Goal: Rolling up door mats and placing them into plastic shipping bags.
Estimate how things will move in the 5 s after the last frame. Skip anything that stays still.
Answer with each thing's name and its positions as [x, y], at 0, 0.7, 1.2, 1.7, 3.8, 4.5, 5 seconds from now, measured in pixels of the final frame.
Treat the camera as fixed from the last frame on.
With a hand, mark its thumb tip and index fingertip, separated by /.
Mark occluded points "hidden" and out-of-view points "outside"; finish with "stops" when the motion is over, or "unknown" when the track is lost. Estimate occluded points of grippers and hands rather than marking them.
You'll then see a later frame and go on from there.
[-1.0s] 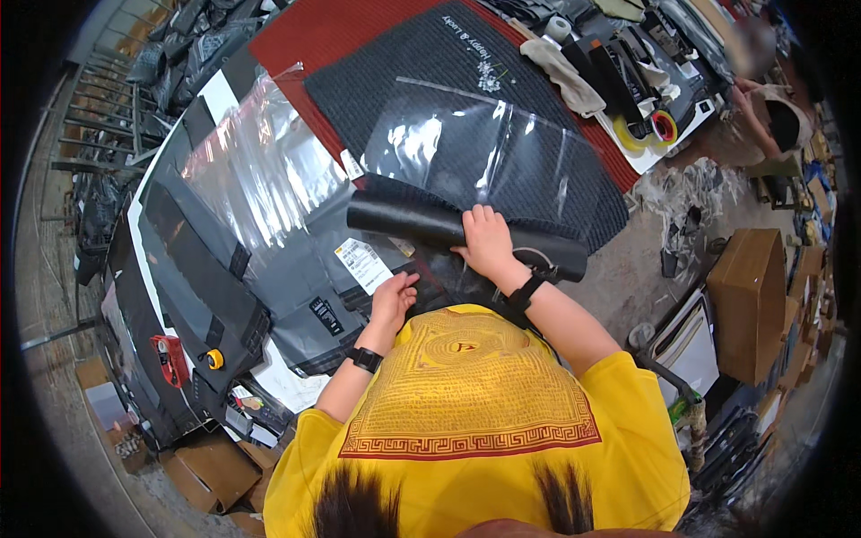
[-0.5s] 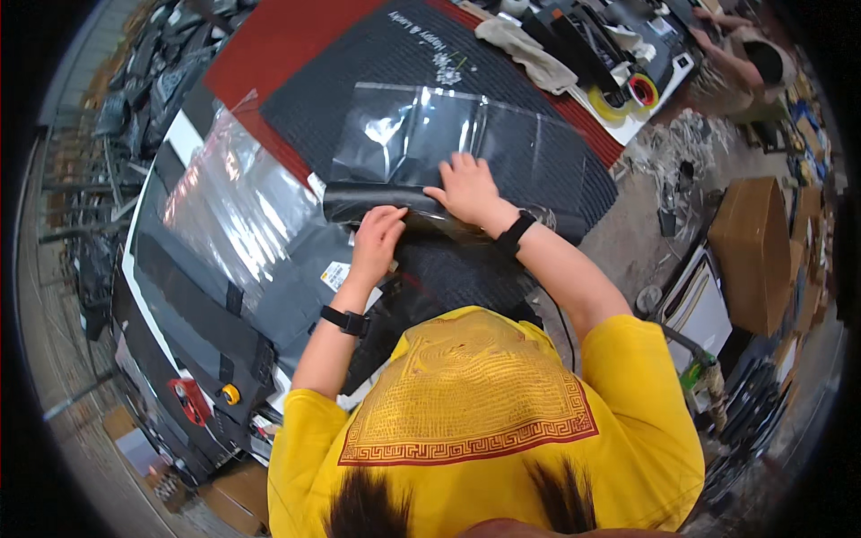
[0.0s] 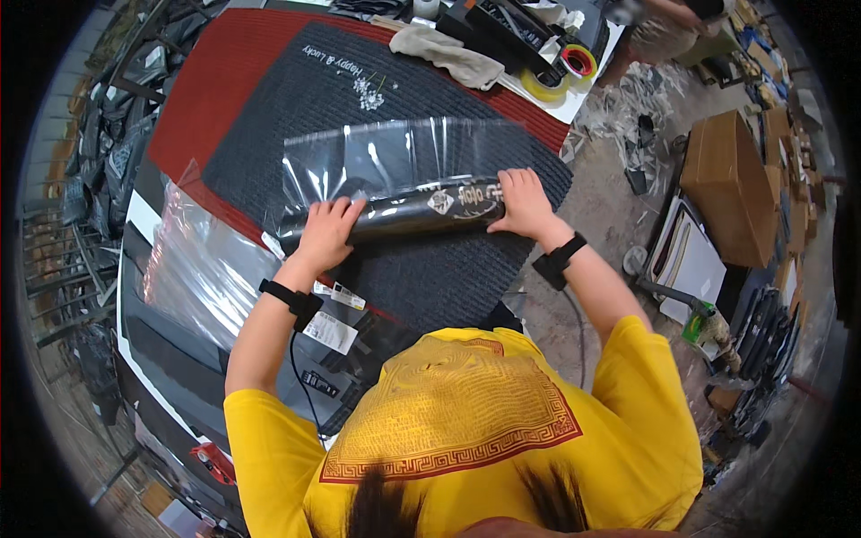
rolled black door mat: [410, 213] [408, 196] [364, 285] [354, 337] [334, 364] hidden hidden
clear plastic bag: [406, 182] [404, 190] [369, 276] [362, 325] [339, 355] hidden hidden
long dark grey shipping bag: [178, 363] [178, 363] [178, 363] [216, 386] [225, 367] [423, 274] [402, 231]
left hand: [348, 247]/[364, 200] [387, 223]/[396, 242] [380, 298]/[376, 275] [260, 403]/[255, 401] [349, 356]/[355, 358] [472, 381]/[470, 378] [457, 344]/[453, 350]
right hand: [493, 230]/[503, 176] [430, 213]/[419, 181] [417, 310]/[408, 288] [398, 365]/[394, 333] [336, 363]/[349, 364] [501, 369]/[504, 357] [478, 323]/[487, 324]

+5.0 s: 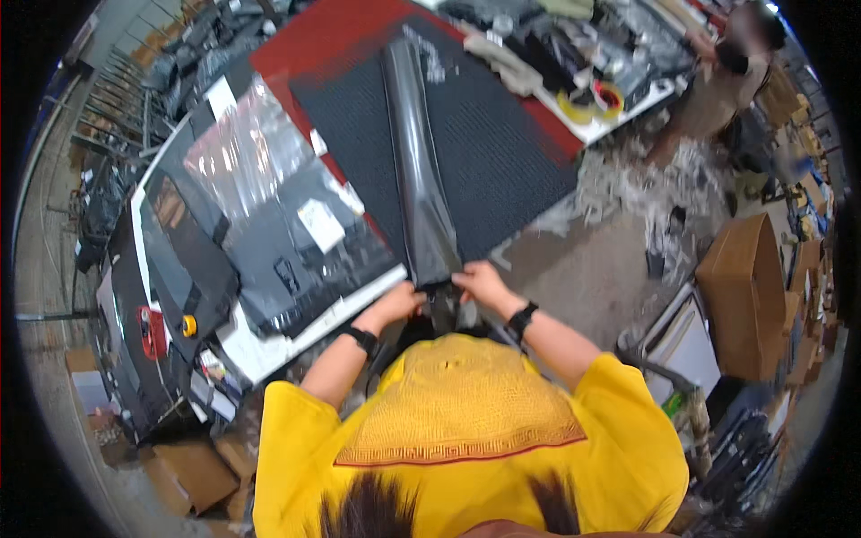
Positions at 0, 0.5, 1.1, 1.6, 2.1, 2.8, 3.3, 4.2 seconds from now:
long dark grey shipping bag: [418, 159] [418, 175] [414, 177] [410, 109] [424, 153] [409, 135] stops
white shipping label: [321, 225] [321, 225] [321, 225] [321, 225] [321, 225] [390, 269] [413, 258] [408, 204]
left hand: [425, 296]/[419, 304] [463, 294]/[464, 286] [407, 287]/[426, 270] [409, 172]/[410, 185] [375, 235]/[371, 236] [375, 279]/[372, 273] [394, 268]/[396, 253] [426, 242]/[427, 210]
right hand: [452, 277]/[460, 284] [465, 296]/[461, 302] [467, 297]/[467, 299] [418, 168]/[442, 149] [442, 230]/[466, 197] [401, 261]/[396, 247] [439, 238]/[436, 235] [442, 244]/[438, 242]

